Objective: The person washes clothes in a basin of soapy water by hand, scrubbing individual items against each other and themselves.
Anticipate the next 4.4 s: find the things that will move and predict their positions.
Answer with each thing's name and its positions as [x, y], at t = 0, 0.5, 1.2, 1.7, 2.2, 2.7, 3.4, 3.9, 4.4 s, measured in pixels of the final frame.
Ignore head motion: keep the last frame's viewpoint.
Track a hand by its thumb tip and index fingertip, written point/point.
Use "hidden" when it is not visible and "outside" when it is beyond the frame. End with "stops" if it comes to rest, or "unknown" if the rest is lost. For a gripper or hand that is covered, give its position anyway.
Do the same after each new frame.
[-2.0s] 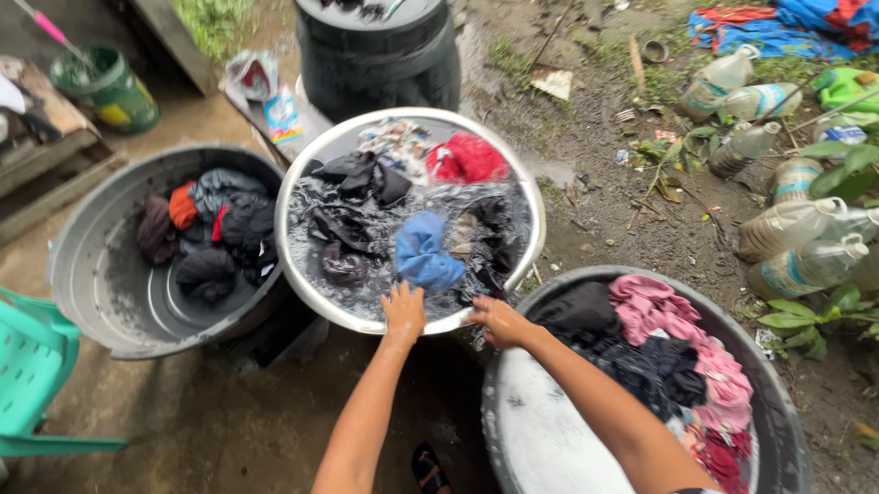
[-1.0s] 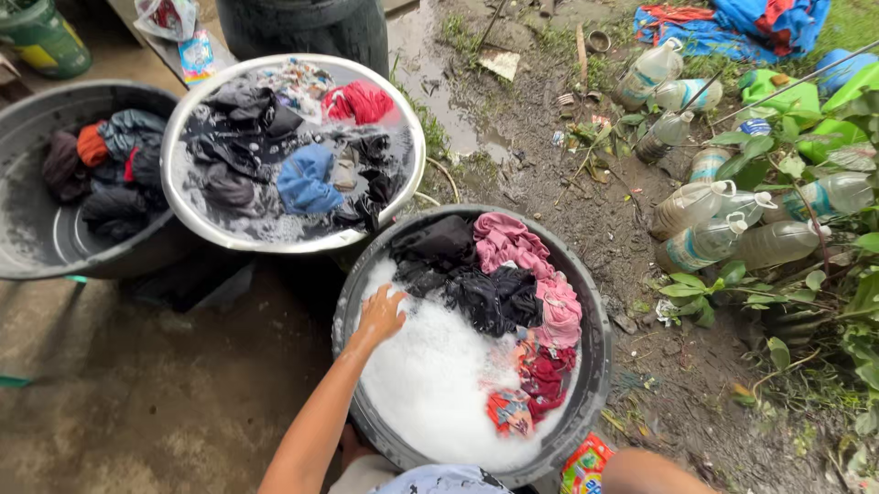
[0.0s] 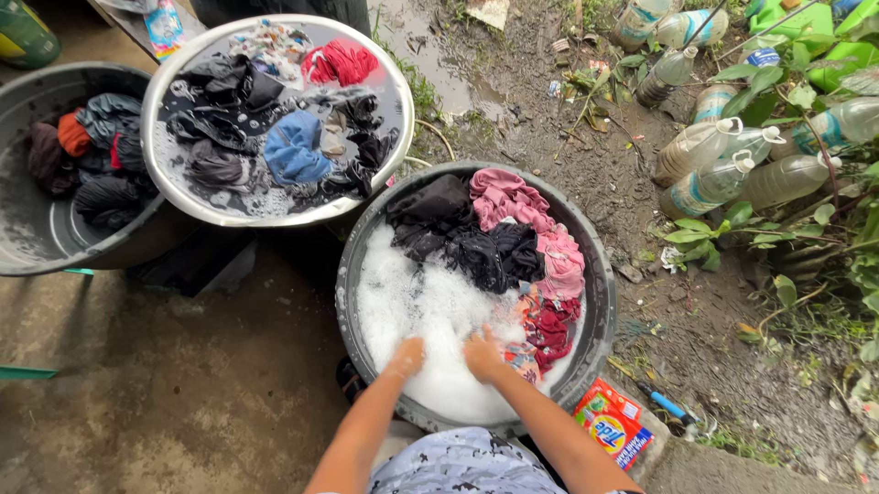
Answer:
dark gray garment with pale lavender reverse side: hidden hidden [458, 303] [465, 266] [421, 282] [426, 288] [448, 275] [436, 297] [422, 299]
orange and white floral garment: [522, 358] [522, 358] [522, 358] [522, 358] [518, 338] [500, 331] [510, 290] stops
left hand: [422, 368]/[428, 338] [438, 366]/[440, 332] [457, 293]/[455, 275] [469, 262]/[472, 233] [409, 261]/[394, 262] [419, 325]/[404, 314] [417, 276]/[433, 259] [397, 272]/[419, 265] [416, 293]/[426, 283]
right hand: [467, 354]/[461, 347] [445, 275]/[449, 271] [481, 345]/[483, 321] [480, 298]/[487, 275] [498, 365]/[496, 331] [498, 306]/[497, 303] [453, 317]/[458, 286] [427, 313]/[442, 286] [419, 300]/[430, 295]

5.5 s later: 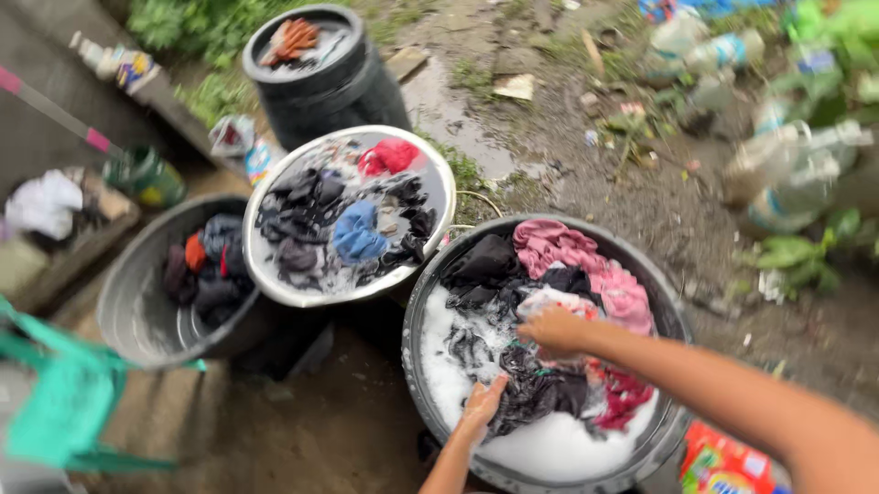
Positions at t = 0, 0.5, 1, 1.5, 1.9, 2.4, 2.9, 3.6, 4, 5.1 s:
dark gray garment with pale lavender reverse side: [529, 388] [492, 407] [489, 345] [512, 352] [498, 348] [515, 383] [510, 375] [504, 363] [499, 376] [494, 364]
left hand: [502, 374]/[492, 384] [471, 381]/[471, 382] [430, 323]/[452, 304] [500, 349]/[509, 345] [494, 348]/[503, 348] [491, 341]/[502, 347] [498, 344]/[510, 356] [481, 343]/[502, 355] [476, 349]/[497, 366] [453, 359]/[464, 356]
right hand: [543, 354]/[524, 338] [458, 388]/[443, 377] [559, 370]/[538, 330] [499, 342]/[505, 325] [500, 346]/[505, 322] [509, 359]/[518, 341] [507, 336]/[513, 323] [476, 375]/[475, 359] [469, 368]/[477, 363] [541, 365]/[533, 353]

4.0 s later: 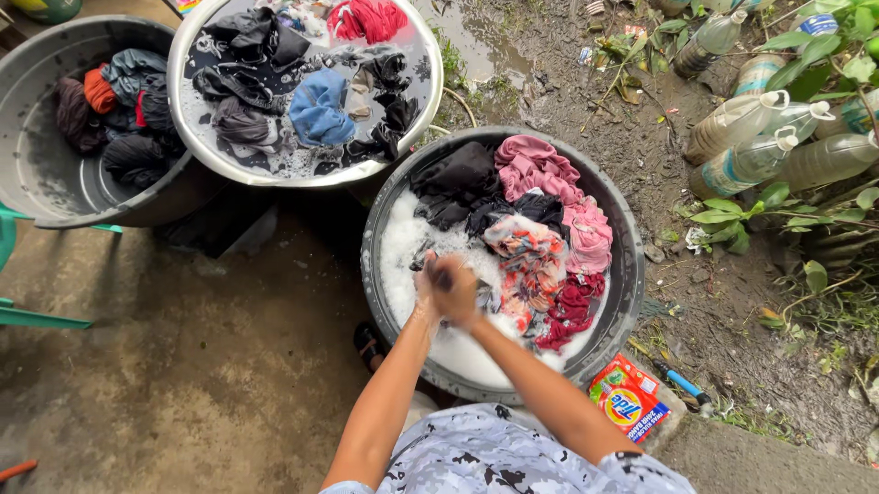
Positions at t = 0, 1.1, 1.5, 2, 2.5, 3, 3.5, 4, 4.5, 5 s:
dark gray garment with pale lavender reverse side: [450, 283] [446, 270] [449, 272] [439, 269] [443, 272] [431, 270] [429, 268] [430, 271] [423, 260] [427, 262]
left hand: [430, 251]/[448, 272] [410, 259]/[421, 258] [438, 254]/[450, 236] [435, 255]/[449, 255] [417, 247]/[436, 248] [379, 249]/[408, 238] [440, 242]/[448, 236] [434, 242]/[445, 244] [355, 230]/[391, 222] [378, 237]/[388, 231]
right hand: [424, 271]/[435, 267] [488, 278]/[482, 265] [423, 274]/[432, 273] [436, 255]/[442, 244] [455, 226]/[465, 223] [473, 293]/[483, 258] [425, 262]/[437, 262] [448, 223]/[454, 233] [475, 242]/[488, 214] [482, 275]/[486, 243]

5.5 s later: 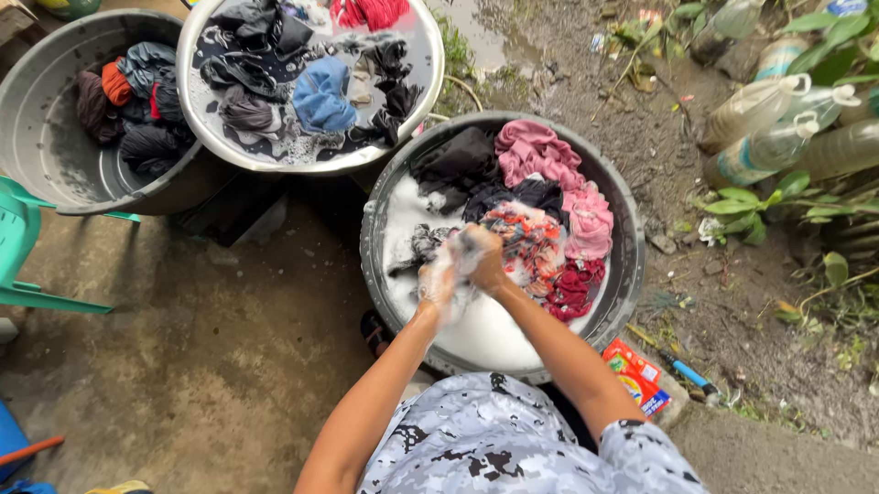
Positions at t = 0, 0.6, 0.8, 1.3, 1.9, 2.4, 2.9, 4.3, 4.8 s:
left hand: [443, 245]/[457, 250] [454, 260]/[461, 269] [425, 246]/[438, 239] [360, 218]/[391, 207] [441, 231]/[446, 250] [430, 220]/[441, 227] [441, 231]/[454, 232] [476, 260]/[472, 251] [427, 234]/[448, 233]
right hand: [438, 254]/[449, 251] [488, 208]/[484, 219] [489, 214]/[486, 214] [496, 235]/[490, 228] [444, 250]/[446, 220] [420, 265]/[428, 247] [424, 242]/[434, 239] [423, 265]/[426, 255] [438, 226]/[446, 216]

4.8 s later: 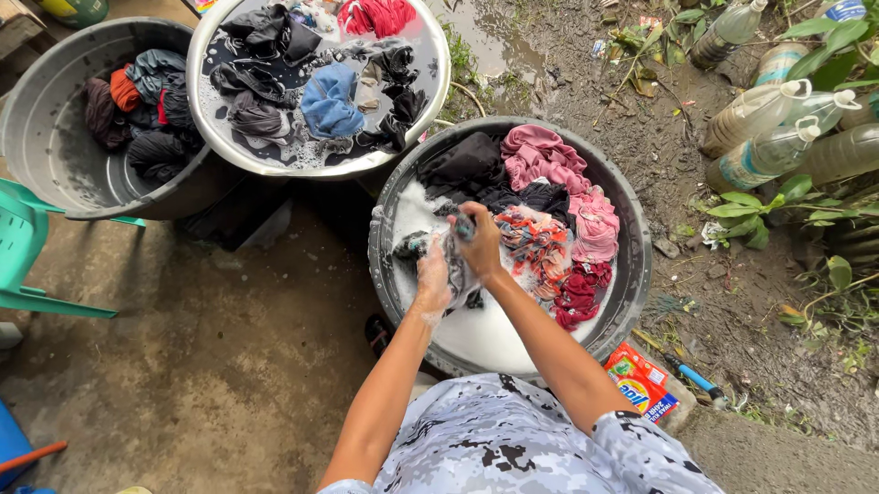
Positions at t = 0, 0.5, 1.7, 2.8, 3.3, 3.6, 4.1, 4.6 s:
left hand: [434, 242]/[454, 241] [416, 235]/[445, 239] [444, 248]/[453, 242] [438, 264]/[452, 268] [412, 223]/[448, 221] [436, 235]/[459, 234] [442, 237]/[458, 235] [369, 234]/[402, 223]
right hand: [446, 233]/[454, 223] [475, 200]/[483, 206] [447, 242]/[455, 242] [493, 297]/[483, 240] [438, 253]/[434, 236] [446, 235]/[452, 236] [444, 229]/[450, 227] [489, 219]/[500, 199]

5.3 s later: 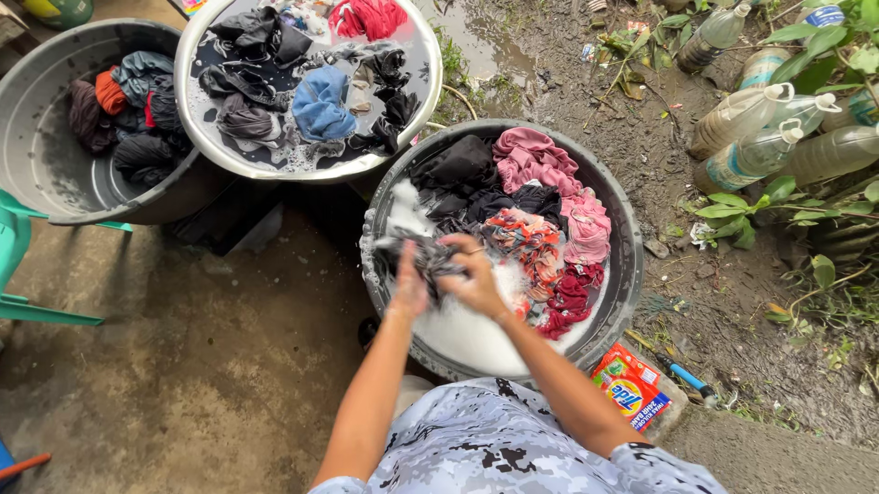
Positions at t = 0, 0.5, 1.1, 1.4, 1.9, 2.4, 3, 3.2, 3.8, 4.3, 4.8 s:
dark gray garment with pale lavender reverse side: [423, 259] [436, 275] [467, 286] [467, 269] [468, 271] [423, 260] [429, 260] [436, 261] [487, 276] [487, 250] [465, 266]
left hand: [403, 244]/[414, 239] [433, 255]/[442, 256] [484, 250]/[482, 243] [432, 281]/[407, 255] [430, 279]/[437, 259] [393, 239]/[416, 230] [335, 216]/[389, 204] [377, 219]/[414, 216] [467, 261]/[496, 261] [328, 239]/[381, 238] [457, 273]/[462, 269]
right hand: [443, 281]/[445, 273] [426, 271]/[439, 278] [439, 275]/[451, 266] [445, 275]/[454, 254] [457, 273]/[470, 239] [482, 321]/[486, 270] [523, 306]/[522, 293] [492, 292]/[490, 274] [459, 265]/[454, 256] [616, 214]/[618, 201] [473, 298]/[472, 244]

